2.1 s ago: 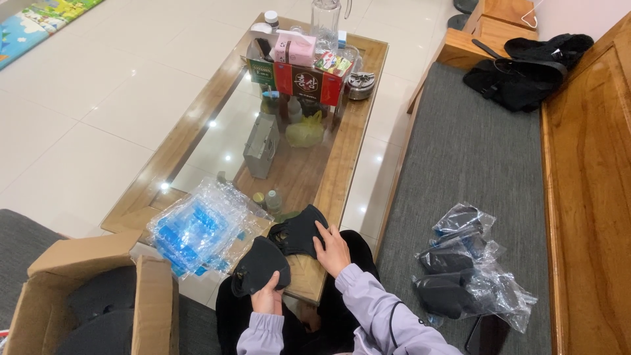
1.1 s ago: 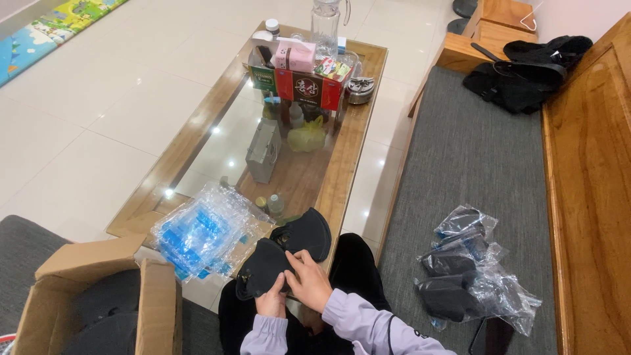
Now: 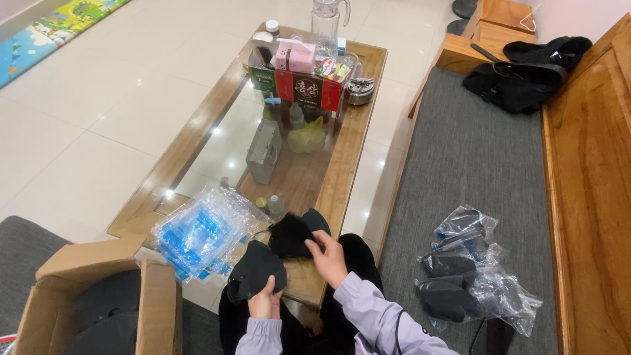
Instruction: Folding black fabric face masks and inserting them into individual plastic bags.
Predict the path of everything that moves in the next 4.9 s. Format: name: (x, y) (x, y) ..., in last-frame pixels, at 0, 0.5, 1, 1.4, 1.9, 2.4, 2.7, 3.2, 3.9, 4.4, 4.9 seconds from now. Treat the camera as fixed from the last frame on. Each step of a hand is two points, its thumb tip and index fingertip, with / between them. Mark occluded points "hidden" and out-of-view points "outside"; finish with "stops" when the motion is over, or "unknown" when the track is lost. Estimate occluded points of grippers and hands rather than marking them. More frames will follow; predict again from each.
black fabric face mask: hidden hidden hidden hidden hidden (265, 266) (265, 264) (271, 257) (298, 234) stops
left hand: (270, 279)/(267, 270) (273, 279)/(269, 269) (275, 279)/(271, 270) (276, 278)/(273, 271) (279, 277)/(272, 267) (280, 276)/(273, 266) (282, 276)/(277, 268) (283, 279)/(282, 269) (266, 278)/(268, 271) (268, 278)/(270, 274) (274, 276)/(272, 267)
right hand: (309, 244)/(309, 239) (319, 243)/(323, 226) (319, 244)/(321, 227) (318, 244)/(321, 227) (317, 244)/(321, 225) (290, 270)/(288, 255) (286, 274)/(287, 264) (294, 260)/(294, 252) (316, 242)/(321, 230) (317, 243)/(322, 222) (317, 243)/(319, 227)

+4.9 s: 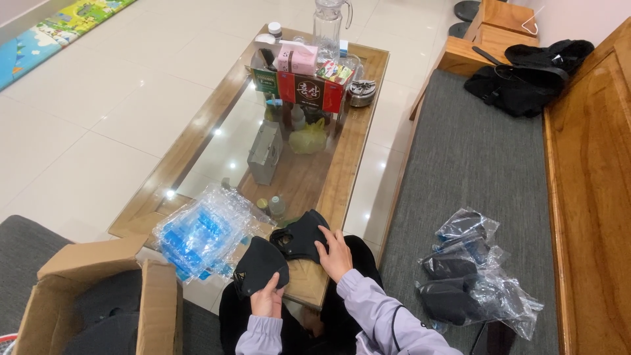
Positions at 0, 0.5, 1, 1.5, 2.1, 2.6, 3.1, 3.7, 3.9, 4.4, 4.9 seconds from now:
black fabric face mask: hidden hidden hidden (266, 264) (273, 261) (299, 235) (299, 235) (304, 235) stops
right hand: (318, 244)/(320, 228) (318, 244)/(320, 227) (307, 246)/(305, 235) (289, 270)/(285, 253) (295, 261)/(294, 253) (317, 242)/(324, 230) (318, 242)/(325, 224) (317, 242)/(321, 226) (317, 242)/(321, 226) (317, 242)/(321, 226) (319, 237)/(321, 225)

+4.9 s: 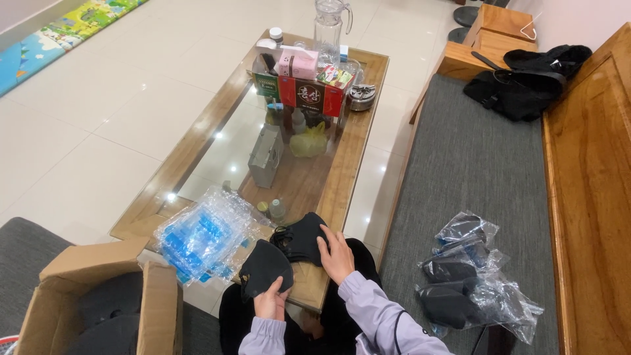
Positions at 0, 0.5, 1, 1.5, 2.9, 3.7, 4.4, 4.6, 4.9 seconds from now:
stack of black face masks: (265, 269) (264, 268) (263, 272) (264, 273) (263, 276) (270, 274) (270, 280) (272, 282) (279, 279)
black fabric face mask: hidden (268, 267) (273, 269) (303, 247) (306, 244) (319, 255) (319, 255) hidden hidden
black fabric face mask: hidden hidden hidden hidden hidden (274, 272) (300, 245) (304, 241) (307, 239)
left hand: (279, 279)/(277, 270) (281, 279)/(274, 267) (285, 280)/(279, 268) (280, 285)/(280, 277) (277, 285)/(280, 285) (296, 281)/(283, 271) (289, 288)/(281, 281) (293, 288)/(282, 280) (297, 291)/(296, 281)
right hand: (320, 240)/(322, 227) (291, 274)/(290, 256) (291, 275)/(291, 266) (305, 257)/(302, 251) (311, 252)/(310, 231) (297, 279)/(294, 258) (319, 250)/(319, 246) (324, 247)/(326, 242) (324, 250)/(327, 240)

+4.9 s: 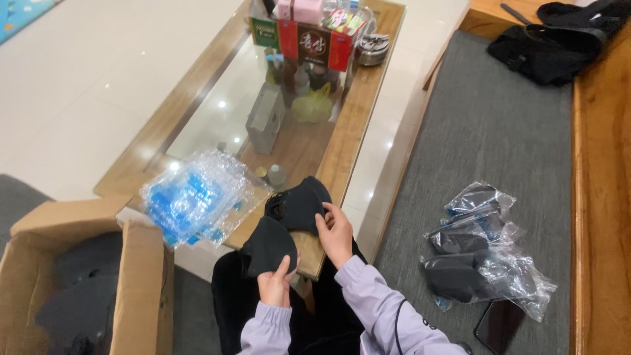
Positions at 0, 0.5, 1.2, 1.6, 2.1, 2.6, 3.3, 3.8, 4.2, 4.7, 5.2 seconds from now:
black fabric face mask: hidden hidden hidden (272, 243) (271, 245) (275, 239) (300, 204) (301, 203) stops
left hand: (287, 259)/(287, 249) (286, 260)/(290, 257) (287, 261)/(286, 253) (288, 261)/(285, 252) (286, 261)/(289, 263) (286, 262)/(289, 263) (287, 260)/(286, 251) (287, 260)/(289, 252) (289, 260)/(292, 254) (292, 262)/(292, 263) (294, 262)/(299, 261)
right hand: (319, 218)/(323, 207) (318, 218)/(318, 207) (316, 226)/(313, 217) (294, 248)/(293, 237) (289, 256)/(292, 252) (295, 242)/(294, 235) (318, 213)/(323, 203) (316, 214)/(317, 203) (318, 215)/(319, 203) (302, 241)/(299, 232) (300, 244)/(302, 238)

